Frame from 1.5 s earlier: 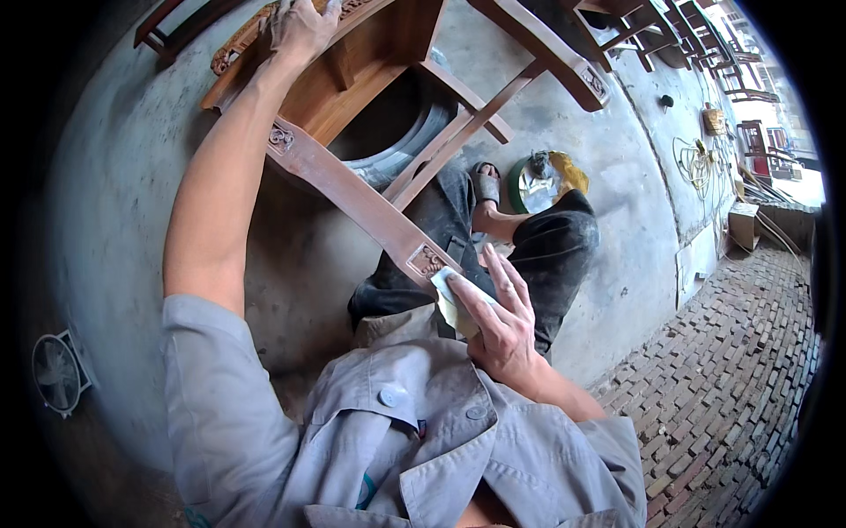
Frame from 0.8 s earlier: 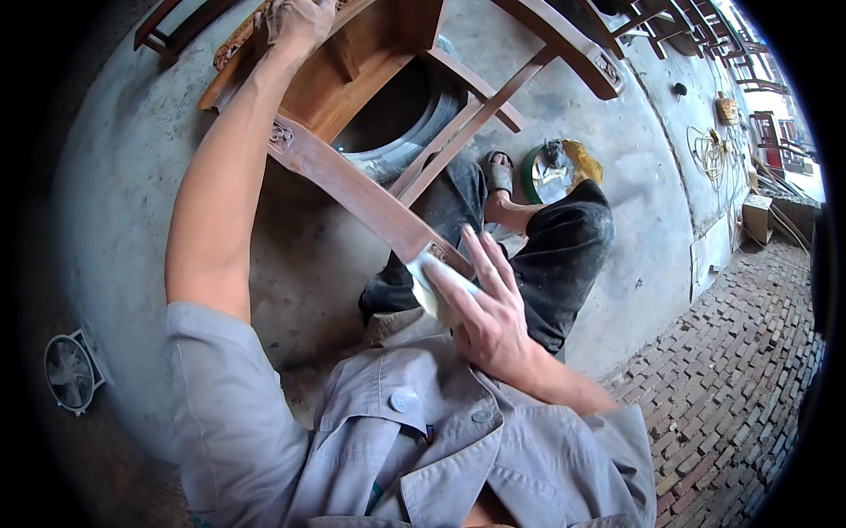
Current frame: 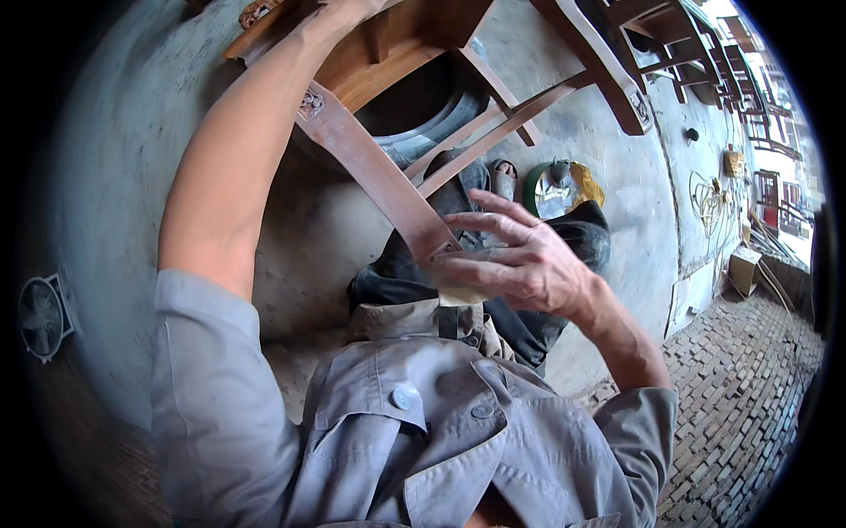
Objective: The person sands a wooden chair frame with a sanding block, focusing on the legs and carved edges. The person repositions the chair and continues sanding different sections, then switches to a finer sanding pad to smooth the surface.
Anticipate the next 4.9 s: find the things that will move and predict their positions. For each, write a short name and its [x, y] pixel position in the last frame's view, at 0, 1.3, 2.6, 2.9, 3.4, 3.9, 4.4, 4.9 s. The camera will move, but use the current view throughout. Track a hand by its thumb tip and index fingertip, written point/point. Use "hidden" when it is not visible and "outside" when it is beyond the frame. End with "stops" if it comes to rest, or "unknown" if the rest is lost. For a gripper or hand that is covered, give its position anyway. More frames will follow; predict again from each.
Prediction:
carved wooden chair: [397, 46] [420, 57] [402, 50] [398, 53] [404, 50] [408, 52] [402, 55] [412, 54]
folded pale sanding pad: [459, 289] [548, 245] [637, 129] [614, 130] [632, 115] [612, 81] [625, 123] [639, 131]
right hand: [482, 284]/[448, 264] [549, 260]/[563, 225] [623, 135]/[639, 123] [602, 137]/[623, 122] [619, 127]/[634, 107] [602, 98]/[612, 78] [608, 136]/[620, 109] [631, 156]/[647, 131]

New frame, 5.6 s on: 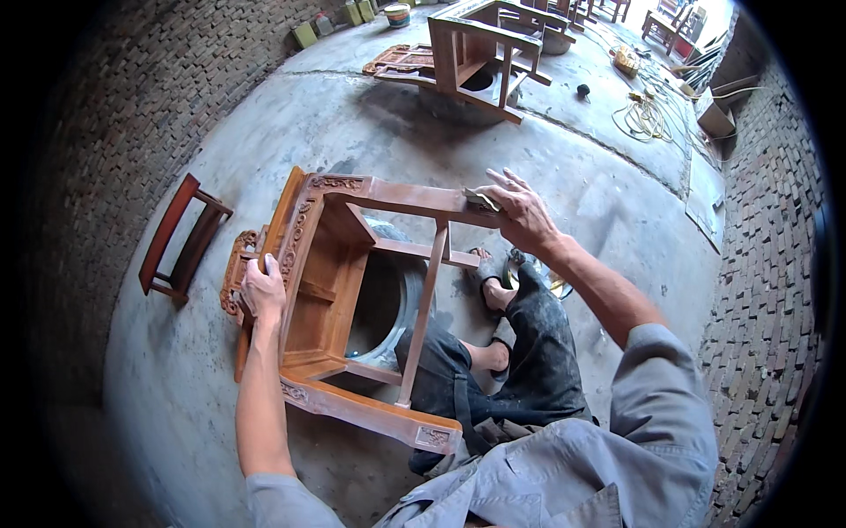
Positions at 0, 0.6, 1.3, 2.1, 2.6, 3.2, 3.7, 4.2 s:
folded pale sanding pad: [481, 199] [485, 208] [450, 200] [443, 197] [431, 207] [366, 190] [440, 198] [465, 200]
right hand: [496, 210]/[477, 195] [494, 213]/[476, 198] [459, 229]/[461, 196] [457, 227]/[456, 188] [428, 223]/[418, 196] [387, 211]/[374, 180] [435, 217]/[424, 189] [457, 223]/[447, 194]

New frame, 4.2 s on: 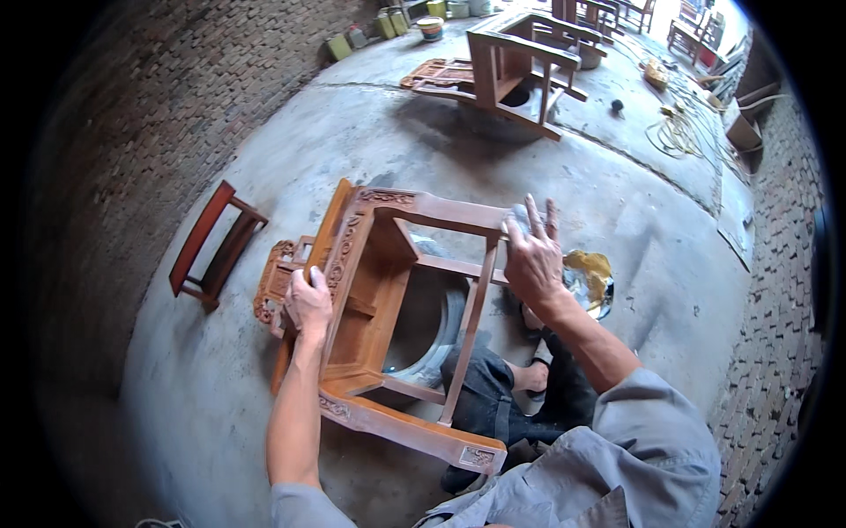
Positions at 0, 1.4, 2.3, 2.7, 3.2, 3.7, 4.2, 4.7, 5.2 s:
folded pale sanding pad: [516, 222] [377, 196] [373, 203] [367, 206] [356, 218] [352, 226] [362, 209] [365, 235] [358, 251]
left hand: [313, 270]/[306, 281] [319, 268]/[311, 276] [320, 267]/[311, 276] [319, 268]/[312, 279] [322, 266]/[314, 275] [320, 268]/[312, 275] [324, 263]/[315, 270] [316, 279]/[311, 282] [285, 323]/[295, 343]
right hand: [507, 244]/[498, 215] [380, 213]/[372, 187] [382, 225]/[373, 201] [375, 223]/[362, 204] [365, 235]/[348, 214] [365, 239]/[344, 216] [371, 235]/[352, 212] [374, 270]/[348, 257] [374, 291]/[343, 284]

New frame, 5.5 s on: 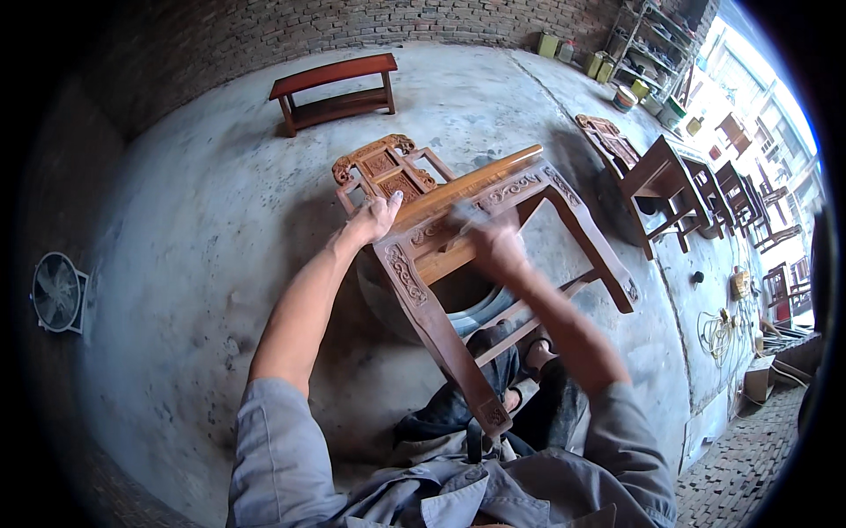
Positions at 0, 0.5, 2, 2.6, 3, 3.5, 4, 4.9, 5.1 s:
carved wooden chair: [460, 248] [462, 244] [469, 245] [468, 243] [468, 241] [466, 241] [463, 231] [474, 237] [456, 243]
folded pale sanding pad: [467, 215] [478, 200] [536, 154] [517, 161] [519, 157] [535, 148] [432, 193] [419, 210] [504, 168]
left hand: [402, 190]/[383, 217] [406, 190]/[394, 216] [396, 195]/[385, 213] [396, 198]/[383, 215] [396, 196]/[382, 213] [395, 196]/[384, 214] [390, 198]/[381, 212] [381, 201]/[376, 188] [386, 199]/[382, 191]
right hand: [474, 239]/[459, 216] [476, 225]/[454, 209] [523, 162]/[516, 147] [499, 175]/[497, 164] [504, 170]/[509, 154] [528, 160]/[530, 153] [438, 209]/[434, 189] [428, 244]/[407, 220] [495, 209]/[479, 179]

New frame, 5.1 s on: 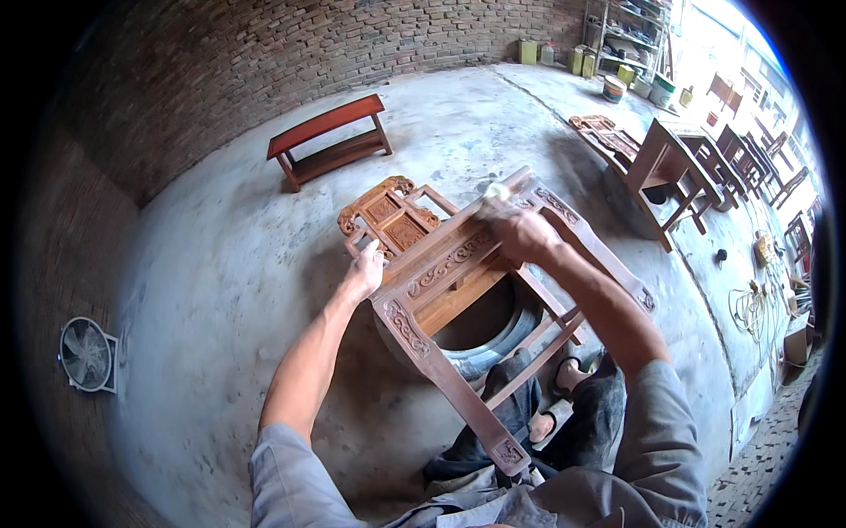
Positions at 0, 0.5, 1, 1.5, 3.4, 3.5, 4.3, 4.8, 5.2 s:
carved wooden chair: [463, 280] [480, 279] [467, 269] [472, 267] [472, 283] stops
folded pale sanding pad: [494, 198] [524, 177] [436, 231] [397, 258] [382, 284] [384, 283] [371, 285] [382, 275] [355, 287]
left hand: [385, 248]/[382, 239] [379, 251]/[379, 245] [380, 250]/[381, 251] [368, 231]/[368, 234] [390, 298]/[398, 275] [394, 298]/[403, 274] [365, 306]/[381, 283] [381, 300]/[396, 275] [364, 299]/[365, 276]
right hand: [493, 241]/[471, 214] [502, 204]/[498, 189] [451, 248]/[442, 223] [402, 288]/[391, 265] [628, 269]/[630, 268] [627, 270]/[629, 265] [630, 264]/[631, 266] [631, 261]/[630, 281] [629, 267]/[631, 273]

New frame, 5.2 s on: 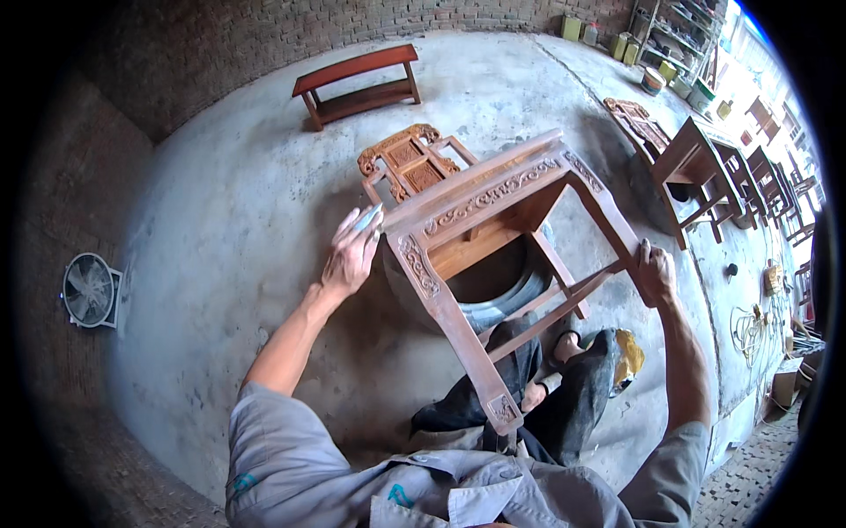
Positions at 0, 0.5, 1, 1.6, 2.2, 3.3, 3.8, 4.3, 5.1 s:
folded pale sanding pad: [369, 220] [412, 195] [356, 233] [391, 214] [393, 209] [390, 199] [377, 196] [396, 207] [406, 207]
left hand: [376, 234]/[380, 211] [418, 215]/[419, 193] [365, 249]/[370, 225] [402, 233]/[403, 211] [405, 230]/[406, 208] [408, 208]/[401, 205] [391, 201]/[383, 204] [402, 228]/[409, 200] [403, 230]/[417, 204]

